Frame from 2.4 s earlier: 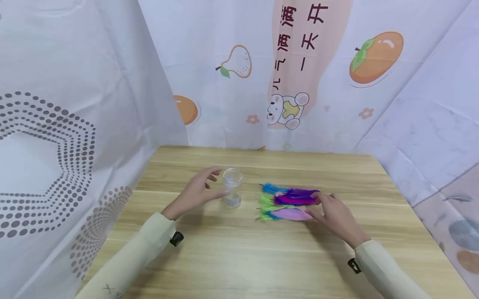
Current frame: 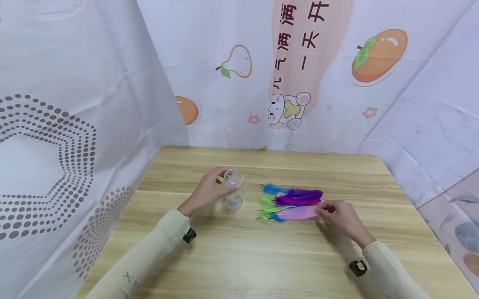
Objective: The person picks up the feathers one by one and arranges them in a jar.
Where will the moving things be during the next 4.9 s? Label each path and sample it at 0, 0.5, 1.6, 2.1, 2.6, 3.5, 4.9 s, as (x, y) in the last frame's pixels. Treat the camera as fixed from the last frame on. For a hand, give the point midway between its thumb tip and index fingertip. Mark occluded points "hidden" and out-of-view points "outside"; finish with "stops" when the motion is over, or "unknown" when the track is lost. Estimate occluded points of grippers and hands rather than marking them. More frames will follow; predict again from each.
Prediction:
light pink feather: (297, 213) (300, 203) (290, 192) (284, 184) (279, 178) (273, 168) (253, 165)
right hand: (316, 212) (319, 203) (311, 192) (305, 185) (300, 178) (296, 167) (272, 162)

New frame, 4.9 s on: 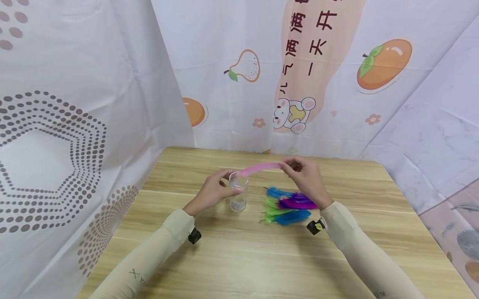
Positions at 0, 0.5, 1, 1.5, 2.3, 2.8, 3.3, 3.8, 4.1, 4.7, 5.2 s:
light pink feather: (259, 167) (252, 168) (246, 172) (241, 176) (237, 185) (239, 188) stops
right hand: (278, 165) (271, 166) (261, 166) (251, 171) (237, 177) (240, 174) (253, 173) (274, 179) (288, 183) (310, 191) (317, 199)

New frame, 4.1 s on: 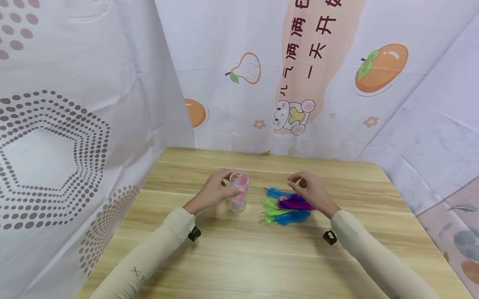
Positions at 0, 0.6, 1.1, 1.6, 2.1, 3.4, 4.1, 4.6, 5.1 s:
dark purple feather: (299, 198) (299, 198) (299, 198) (308, 197) (311, 197) (317, 194) (321, 191) (319, 188) (316, 185)
right hand: (288, 184) (309, 192) (316, 199) (318, 203) (321, 199) (323, 190) (319, 186) (317, 182) (314, 180)

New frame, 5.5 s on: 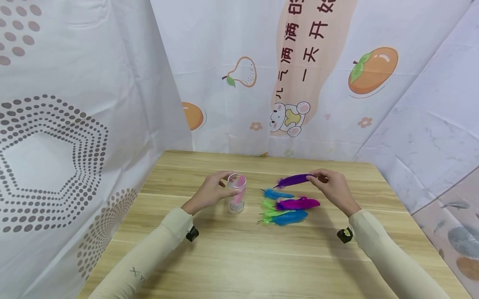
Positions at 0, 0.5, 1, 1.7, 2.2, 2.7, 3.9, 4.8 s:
dark purple feather: (292, 180) (289, 178) (285, 175) (279, 172) (273, 170) (269, 168) (257, 166) (247, 171)
right hand: (308, 178) (305, 176) (301, 173) (295, 170) (289, 168) (285, 164) (272, 162) (258, 166)

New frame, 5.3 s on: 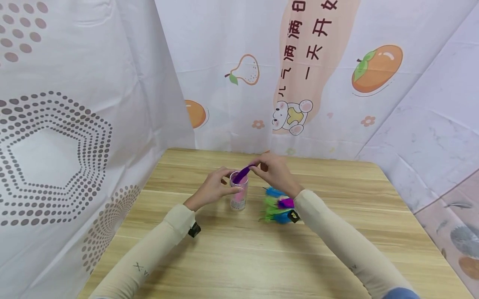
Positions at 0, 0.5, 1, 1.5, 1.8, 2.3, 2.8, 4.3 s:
dark purple feather: (241, 175) (237, 179) (237, 182) (237, 187) stops
right hand: (247, 168) (239, 170) (235, 175) (235, 175) (242, 171) (257, 175) (270, 181) (308, 201)

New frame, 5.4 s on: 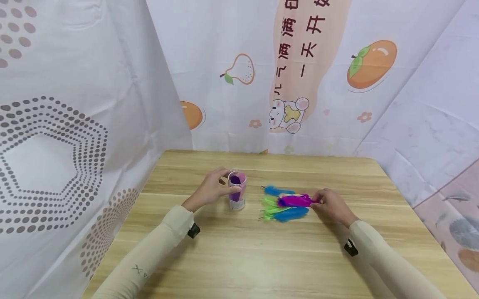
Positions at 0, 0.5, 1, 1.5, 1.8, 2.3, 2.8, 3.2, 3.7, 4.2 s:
magenta feather: (299, 201) (301, 200) (300, 194) (300, 194) (301, 193) (300, 191) (299, 188) (299, 187) (298, 184) (295, 182)
right hand: (312, 206) (315, 201) (317, 196) (318, 192) (318, 193) (320, 190) (318, 187) (318, 186) (316, 184) (314, 181)

